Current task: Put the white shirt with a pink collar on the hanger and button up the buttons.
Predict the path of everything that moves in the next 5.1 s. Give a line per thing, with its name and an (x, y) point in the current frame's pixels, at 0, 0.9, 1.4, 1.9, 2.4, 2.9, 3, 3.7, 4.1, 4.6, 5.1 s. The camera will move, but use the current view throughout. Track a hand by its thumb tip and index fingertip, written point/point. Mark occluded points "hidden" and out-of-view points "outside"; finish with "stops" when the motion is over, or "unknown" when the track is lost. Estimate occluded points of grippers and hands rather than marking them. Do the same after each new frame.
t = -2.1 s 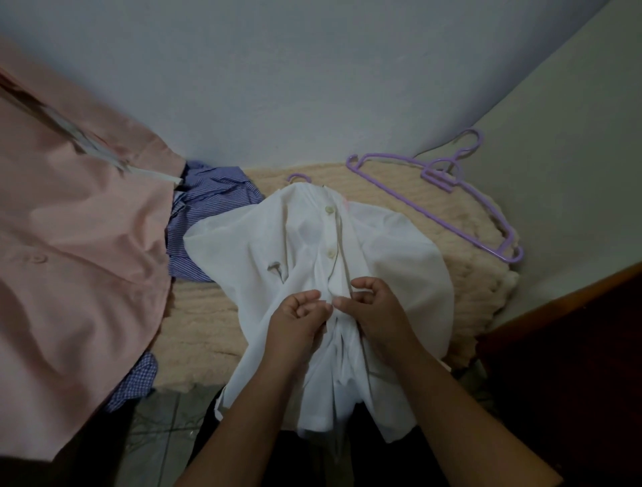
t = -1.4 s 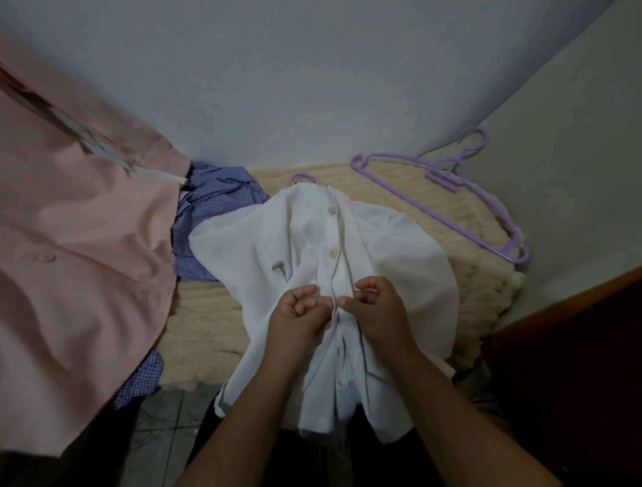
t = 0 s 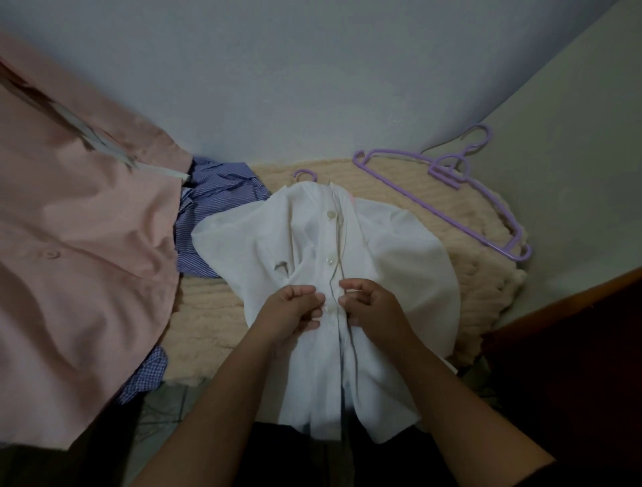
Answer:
white shirt with pink collar: (331, 286) (331, 273) (327, 279) (327, 286) (338, 253) (381, 203) (400, 195) hidden outside outside outside
purple plastic hanger: (306, 175) (309, 183) (309, 189) (313, 191) (328, 110) outside outside hidden hidden hidden hidden
left hand: (324, 297)/(319, 291) (323, 207)/(292, 178) (303, 181)/(289, 173) (303, 194)/(289, 173) (321, 123)/(291, 57) outside outside unknown
right hand: (340, 299)/(338, 286) (332, 200)/(333, 183) (333, 184)/(331, 181) (325, 189)/(337, 179) (322, 110)/(346, 27) outside unknown

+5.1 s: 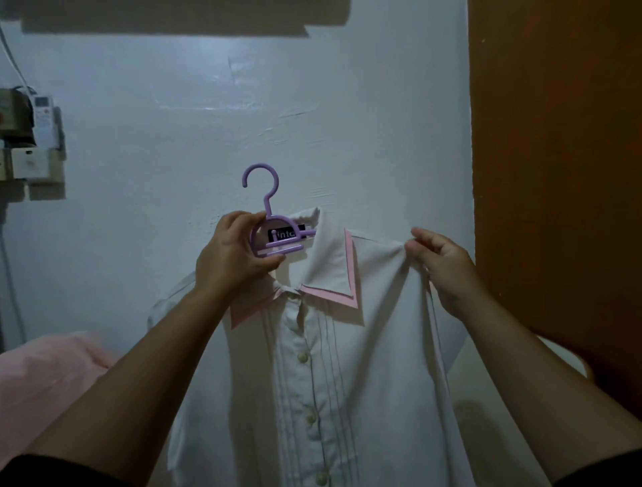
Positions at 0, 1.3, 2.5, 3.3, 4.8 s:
white shirt with pink collar: (314, 402) (322, 401) (335, 383) (234, 428) outside
purple plastic hanger: (277, 234) (269, 243) (319, 213) (193, 256) hidden
left hand: (280, 259)/(262, 214) (277, 264)/(255, 223) (263, 282)/(240, 217) (121, 347)/(99, 282) (48, 435)/(24, 413)
right hand: (408, 242)/(408, 229) (415, 243)/(420, 232) (403, 282)/(408, 223) (270, 311)/(286, 276) (88, 433)/(106, 398)

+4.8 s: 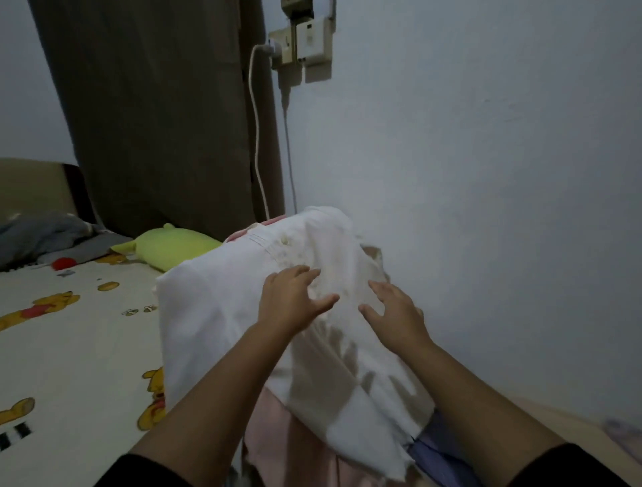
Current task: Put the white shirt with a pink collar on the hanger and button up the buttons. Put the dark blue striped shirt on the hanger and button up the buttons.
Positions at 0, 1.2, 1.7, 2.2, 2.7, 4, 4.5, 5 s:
dark blue striped shirt: (441, 452) (467, 432) (506, 444) outside (556, 485) (631, 485) outside outside
left hand: (338, 291)/(318, 266) (472, 434)/(455, 412) outside/(517, 441) outside/(556, 466) outside/(499, 427) (542, 401)/(531, 390) outside outside
right hand: (362, 300)/(371, 275) (482, 481)/(483, 452) outside outside outside/(568, 473) (595, 394)/(610, 397) outside outside

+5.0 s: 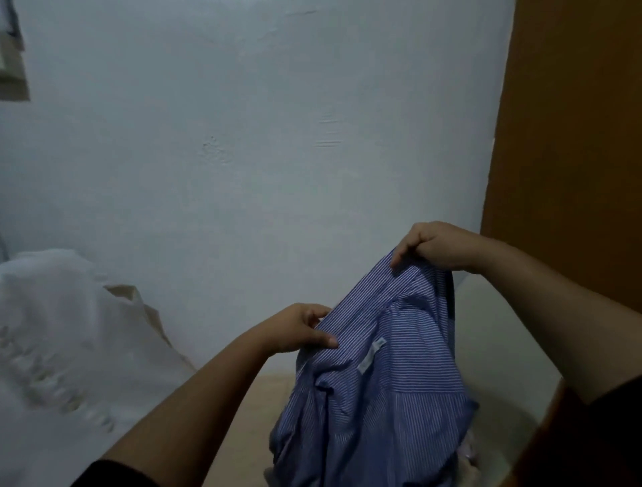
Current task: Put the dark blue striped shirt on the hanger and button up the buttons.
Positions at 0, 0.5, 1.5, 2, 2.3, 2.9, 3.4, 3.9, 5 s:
dark blue striped shirt: (376, 397) (373, 383) (334, 338) (334, 380) (318, 459) (311, 486) outside outside outside
purple plastic hanger: (398, 376) (398, 376) (398, 376) (398, 376) (398, 376) (398, 376) (398, 376) (399, 380) (338, 405)
left hand: (339, 344)/(344, 325) (313, 290)/(332, 266) (196, 180)/(231, 128) (212, 252)/(238, 222) (234, 391)/(252, 373) (254, 417)/(260, 405) (316, 429)/(310, 416) (335, 448)/(314, 424) (254, 435)/(249, 432)
right hand: (416, 254)/(389, 267) (420, 253)/(403, 238) (448, 192)/(433, 145) (417, 233)/(406, 195) (367, 373)/(362, 347) (352, 410)/(355, 396) (380, 415)/(383, 415) (409, 429)/(431, 399) (373, 457)/(374, 406)

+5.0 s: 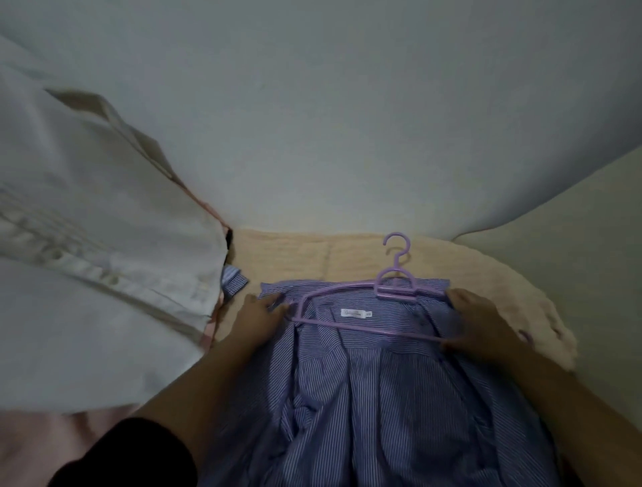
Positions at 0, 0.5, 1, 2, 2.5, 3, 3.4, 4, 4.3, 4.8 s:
dark blue striped shirt: (366, 402) (366, 411) (342, 389) (353, 397) (355, 396) (360, 375) (351, 386) (350, 396) stops
purple plastic hanger: (395, 286) (409, 283) (356, 276) (341, 297) (340, 298) (350, 262) (348, 288) stops
left hand: (287, 302)/(282, 296) (300, 306)/(294, 275) (309, 283)/(307, 248) (339, 347)/(335, 285) (331, 341)/(329, 289) (347, 305)/(335, 259) (326, 329)/(293, 282) (331, 355)/(314, 331) (344, 335)/(318, 308) (322, 360)/(296, 318)
right hand: (435, 352)/(443, 291) (471, 376)/(469, 308) (384, 335)/(402, 281) (418, 326)/(418, 318) (427, 301)/(430, 292) (392, 276)/(393, 260) (381, 343)/(383, 308) (365, 368)/(380, 344) (359, 347)/(369, 321) (384, 369)/(371, 347)

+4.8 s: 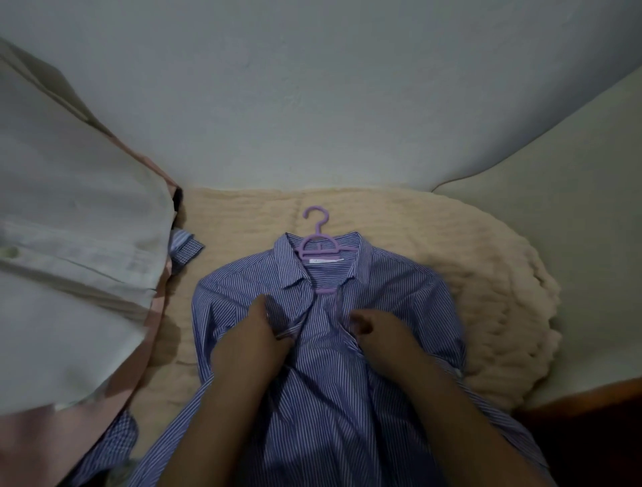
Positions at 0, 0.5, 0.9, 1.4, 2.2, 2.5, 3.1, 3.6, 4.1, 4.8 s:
dark blue striped shirt: (326, 362) (335, 380) (336, 394) (335, 393) (333, 390) (333, 390) (331, 390) (333, 377) (328, 345) (321, 296)
purple plastic hanger: (319, 248) (319, 248) (319, 248) (319, 248) (319, 248) (319, 248) (319, 248) (319, 248) (321, 253) (315, 187)
left hand: (292, 329)/(260, 284) (326, 374)/(297, 332) (335, 361)/(307, 315) (317, 345)/(300, 326) (319, 338)/(304, 324) (315, 338)/(307, 328) (325, 344)/(311, 328) (312, 300)/(299, 287) (313, 254)/(281, 219) (297, 204)/(272, 165)
right hand: (362, 332)/(348, 310) (354, 369)/(351, 349) (354, 369)/(345, 354) (340, 356)/(347, 345) (332, 335)/(356, 334) (335, 334)/(348, 333) (332, 333)/(323, 323) (338, 305)/(334, 295) (327, 265)/(327, 232) (320, 195)/(321, 164)

